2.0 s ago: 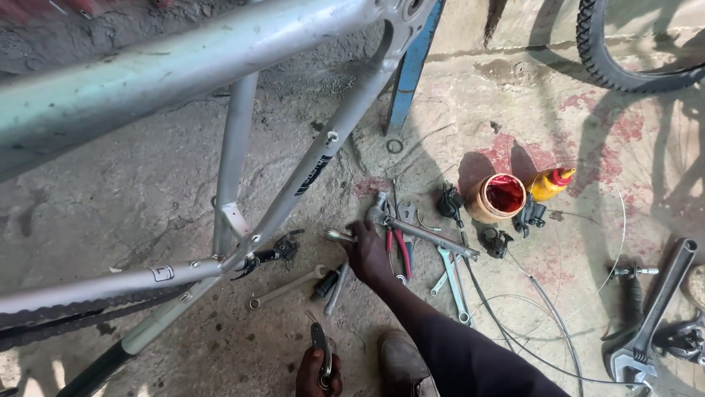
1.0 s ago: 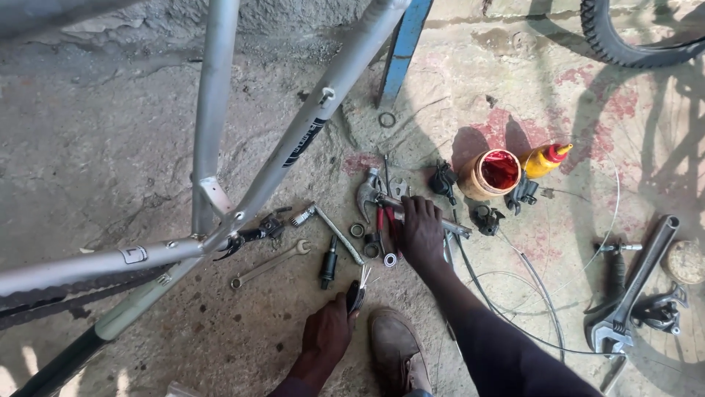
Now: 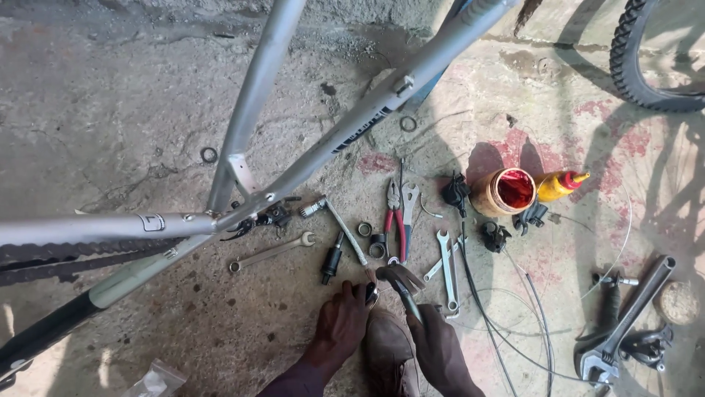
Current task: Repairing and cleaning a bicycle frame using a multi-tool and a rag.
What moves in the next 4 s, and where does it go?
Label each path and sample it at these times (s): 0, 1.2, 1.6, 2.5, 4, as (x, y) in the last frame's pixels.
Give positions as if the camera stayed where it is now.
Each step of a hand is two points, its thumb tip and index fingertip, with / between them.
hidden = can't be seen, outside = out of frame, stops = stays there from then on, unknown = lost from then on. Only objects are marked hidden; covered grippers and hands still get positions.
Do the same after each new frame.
black folding multi-tool: (370, 292) (359, 287) (319, 258) (334, 255) (351, 247)
metal claw hammer: (405, 293) (400, 301) (421, 244) (416, 223) (389, 258)
left hand: (361, 304)/(358, 290) (362, 299)/(359, 283) (328, 267)/(317, 257) (336, 268)/(330, 249) (350, 261)/(347, 248)
right hand: (411, 321)/(411, 319) (404, 325)/(401, 318) (422, 266)/(434, 255) (394, 252)/(398, 239) (392, 279)/(390, 257)

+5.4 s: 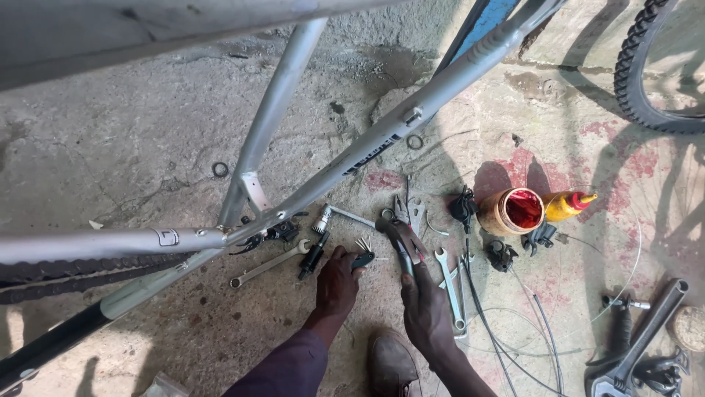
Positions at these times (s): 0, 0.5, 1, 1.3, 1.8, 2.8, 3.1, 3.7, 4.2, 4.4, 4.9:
black folding multi-tool: (362, 258) (362, 260) (360, 257) (361, 259) (363, 261) (375, 284) (388, 285) (389, 345) hidden hidden hidden
metal claw hammer: (403, 254) (386, 264) (396, 277) (399, 280) (411, 259) (451, 230) (442, 233) (420, 262) stops
left hand: (361, 271)/(358, 260) (361, 272)/(359, 264) (359, 271)/(358, 261) (361, 273)/(359, 263) (360, 274)/(358, 262) (372, 287)/(375, 277) (387, 294)/(390, 281) (376, 340)/(392, 345) unknown
right hand: (406, 276)/(402, 282) (391, 277)/(390, 262) (402, 299)/(396, 300) (403, 299)/(400, 306) (415, 279)/(407, 268) (453, 245)/(462, 229) (446, 252)/(454, 237) (416, 373)/(386, 299) unknown

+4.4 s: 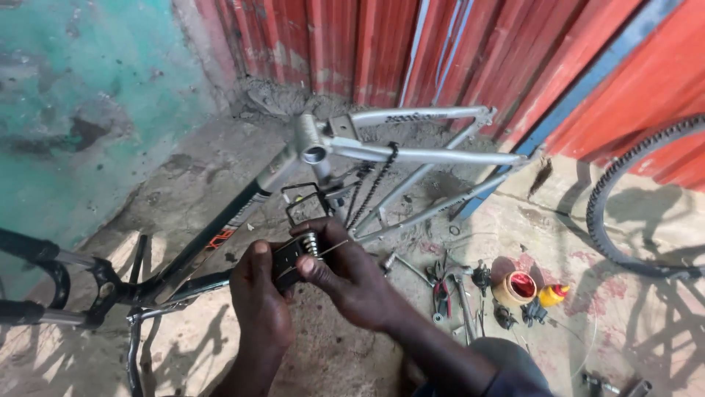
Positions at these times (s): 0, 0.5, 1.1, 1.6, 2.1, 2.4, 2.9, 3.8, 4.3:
black folding multi-tool: (294, 260) (273, 249) (275, 252) (295, 257) (293, 269) (296, 270) (311, 225) (325, 232) (288, 236)
left hand: (258, 246)/(284, 255) (217, 233)/(277, 246) (195, 235)/(273, 238) (222, 224)/(296, 241) (233, 225)/(310, 257) (232, 227)/(308, 259) (305, 230)/(310, 236) (311, 238)/(328, 237) (269, 232)/(322, 228)
right hand: (301, 264)/(293, 237) (303, 230)/(285, 249) (282, 283)/(289, 237) (307, 286)/(307, 255) (308, 302)/(297, 246) (312, 302)/(309, 270) (329, 264)/(327, 221) (334, 244)/(332, 237) (330, 236)/(327, 226)

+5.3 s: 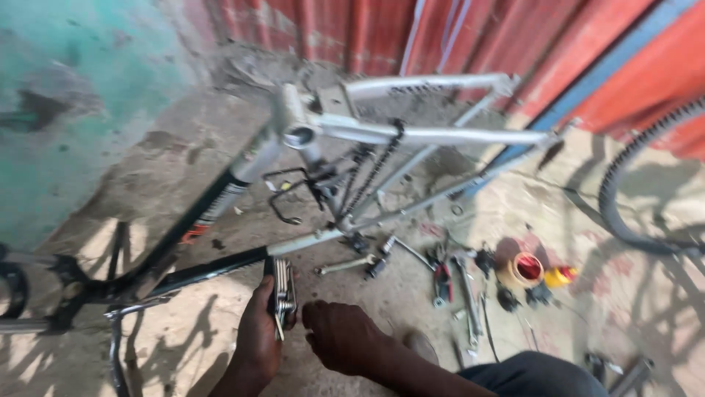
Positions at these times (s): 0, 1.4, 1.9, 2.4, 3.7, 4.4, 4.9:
black folding multi-tool: (281, 291) (327, 299) (325, 300) (323, 301) (178, 272) (147, 259) (163, 266)
flat wrench with blue handle: hidden hidden hidden hidden (341, 247) (217, 286) (211, 302)
left hand: (266, 281)/(294, 275) (307, 274)/(343, 293) unknown
right hand: (313, 339)/(312, 323) (446, 301)/(458, 309) (440, 299)/(445, 303) (450, 280)/(449, 292) (326, 264)/(316, 269) (260, 320)/(238, 305) (254, 314)/(230, 352)

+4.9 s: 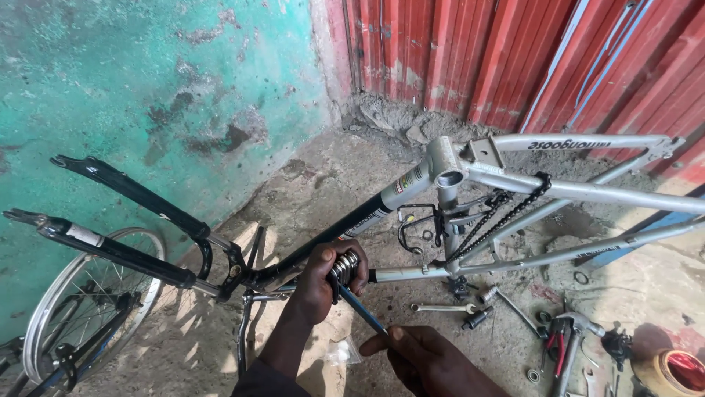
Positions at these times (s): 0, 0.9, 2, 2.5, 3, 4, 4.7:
black folding multi-tool: (344, 268) (353, 269) (412, 328) hidden hidden (333, 268) (331, 254)
flat wrench with blue handle: (359, 308) (365, 307) (432, 304) (403, 327) (385, 341) (345, 249) (340, 240)
small red-handled screwdriver: hidden hidden hidden (493, 276) (474, 270) (379, 243) (381, 251)
left hand: (332, 249)/(360, 278) (345, 251)/(360, 283) (423, 285)/(440, 304) unknown
right hand: (396, 328)/(367, 357) (392, 337)/(382, 344) (439, 346)/(431, 340) (489, 305)/(497, 306) (500, 303)/(508, 306) (409, 264)/(409, 253) (405, 274)/(403, 253)

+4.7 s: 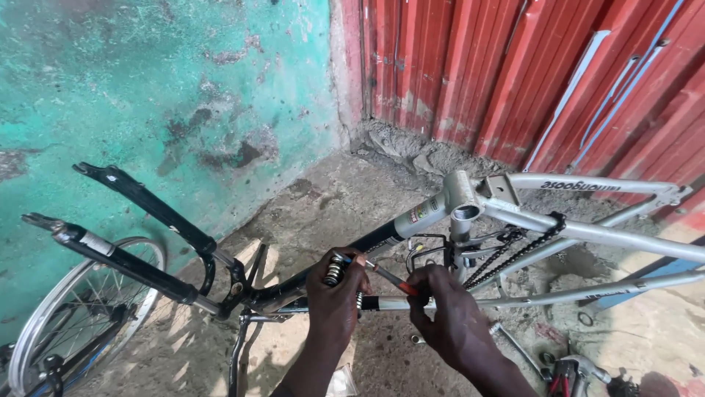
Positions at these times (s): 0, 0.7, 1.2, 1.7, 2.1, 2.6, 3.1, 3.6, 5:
black folding multi-tool: (343, 279) (336, 274) (358, 287) (339, 285) (366, 330) (360, 332) (336, 313) (389, 355) (433, 348)
flat wrench with blue handle: (353, 266) (348, 258) (367, 267) (367, 282) (397, 333) (394, 355) (412, 358) (435, 344) (480, 368)
left hand: (364, 263)/(362, 259) (353, 252)/(355, 250) (378, 266)/(382, 264) (356, 265)/(364, 265) (356, 276)/(386, 293) (337, 290)/(379, 292) (322, 281)/(350, 275) (409, 342)/(409, 337) (457, 345)/(455, 344)
right hand: (416, 304)/(415, 283) (421, 292)/(407, 284) (421, 296)/(400, 298) (412, 339)/(416, 324) (396, 308)/(379, 331) (400, 314)/(368, 319) (410, 333)/(395, 325) (417, 336)/(405, 322) (457, 345)/(452, 331)

